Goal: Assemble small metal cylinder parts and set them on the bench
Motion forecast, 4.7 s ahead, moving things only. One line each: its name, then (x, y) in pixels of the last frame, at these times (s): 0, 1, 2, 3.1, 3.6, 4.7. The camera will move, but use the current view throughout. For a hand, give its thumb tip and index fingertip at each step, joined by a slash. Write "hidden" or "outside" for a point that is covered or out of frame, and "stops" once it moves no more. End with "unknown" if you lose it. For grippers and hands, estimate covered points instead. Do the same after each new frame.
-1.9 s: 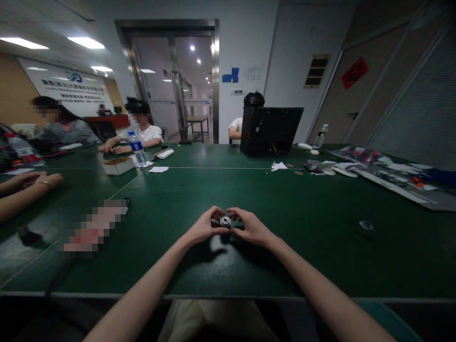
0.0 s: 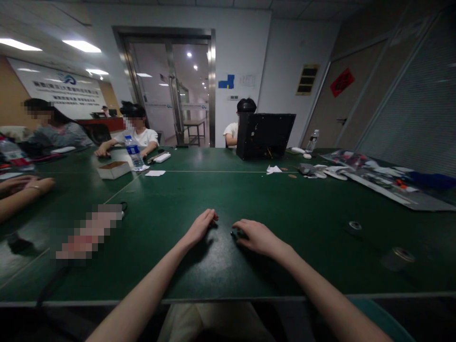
tiny metal screw: (232, 234) (225, 221) hidden hidden hidden hidden
right hand: (239, 241)/(232, 230) (228, 220)/(225, 220) (228, 232)/(226, 221) (411, 255)/(413, 248) (405, 245)/(410, 241) unknown

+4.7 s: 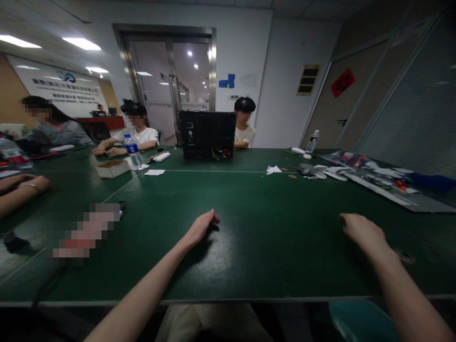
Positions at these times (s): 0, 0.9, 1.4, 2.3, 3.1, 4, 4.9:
small metal cylinder: hidden (226, 234) (228, 235) (226, 231) (222, 223) (225, 221) (227, 221)
left hand: (213, 210)/(219, 223) (215, 212)/(219, 224) (220, 221)/(219, 226) (220, 221)/(218, 228) (225, 230)/(224, 221) stops

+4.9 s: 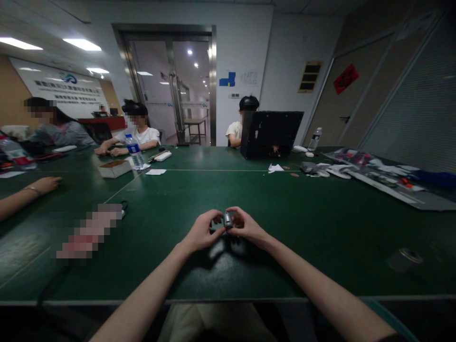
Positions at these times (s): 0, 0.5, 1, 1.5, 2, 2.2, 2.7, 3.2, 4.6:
right hand: (228, 233)/(227, 213) (228, 234)/(226, 214) (229, 234)/(226, 214) (229, 235)/(227, 214) (228, 235)/(225, 215) (228, 236)/(224, 216) (230, 237)/(223, 217) (230, 236)/(222, 218) (231, 222)/(227, 220)

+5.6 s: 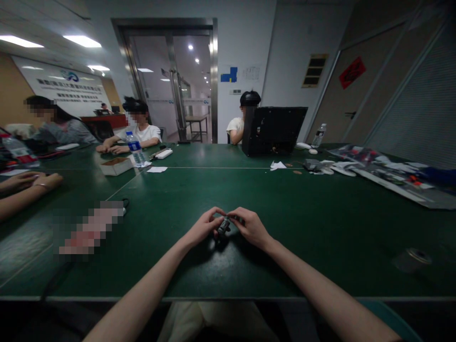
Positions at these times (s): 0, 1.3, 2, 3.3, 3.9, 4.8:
left hand: (226, 218)/(226, 217) (225, 217)/(226, 217) (226, 220)/(227, 221) (226, 222)/(230, 224) (228, 222)/(228, 226) (228, 225)/(230, 228)
right hand: (232, 220)/(226, 217) (230, 232)/(225, 211) (227, 235)/(224, 213) stops

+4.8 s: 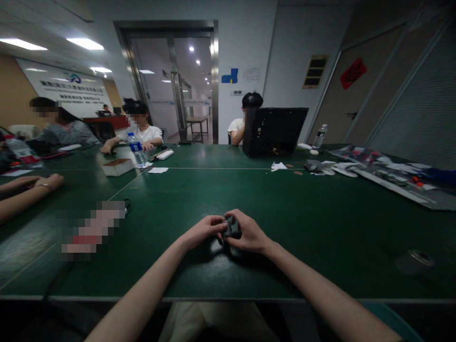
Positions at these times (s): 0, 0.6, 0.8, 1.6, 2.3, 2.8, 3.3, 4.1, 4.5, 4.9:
left hand: (229, 226)/(231, 229) (229, 226)/(232, 227) (229, 228)/(232, 227) (227, 226)/(226, 216) (228, 226)/(227, 223) (228, 226)/(230, 224) (228, 225)/(229, 225) (227, 227)/(229, 218) (230, 234)/(227, 220) (230, 238)/(229, 227)
right hand: (227, 238)/(225, 219) (225, 238)/(223, 218) (225, 239)/(224, 219) (227, 237)/(223, 217) (228, 237)/(225, 217) (228, 236)/(225, 216) (228, 236)/(225, 217) (227, 236)/(224, 217) (228, 231)/(224, 221) (231, 223)/(228, 222)

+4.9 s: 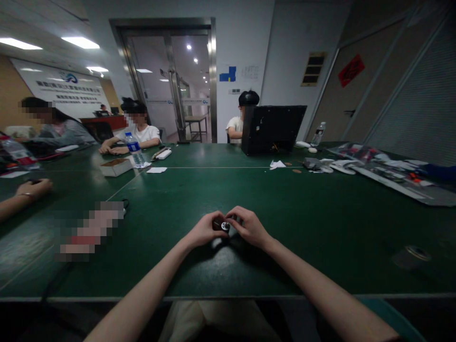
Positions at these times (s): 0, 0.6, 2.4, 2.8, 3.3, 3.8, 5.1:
small metal cylinder: (224, 226) (224, 225) hidden (371, 231) stops
left hand: (229, 237)/(227, 225) (228, 236)/(226, 223) (224, 229)/(226, 216) (222, 230)/(227, 222) (221, 228)/(226, 225) stops
right hand: (229, 221)/(226, 221) (235, 230)/(231, 228) (360, 224)/(366, 223) (267, 228)/(263, 221) (235, 232)/(231, 230) (230, 227)/(228, 226) (232, 231)/(227, 225)

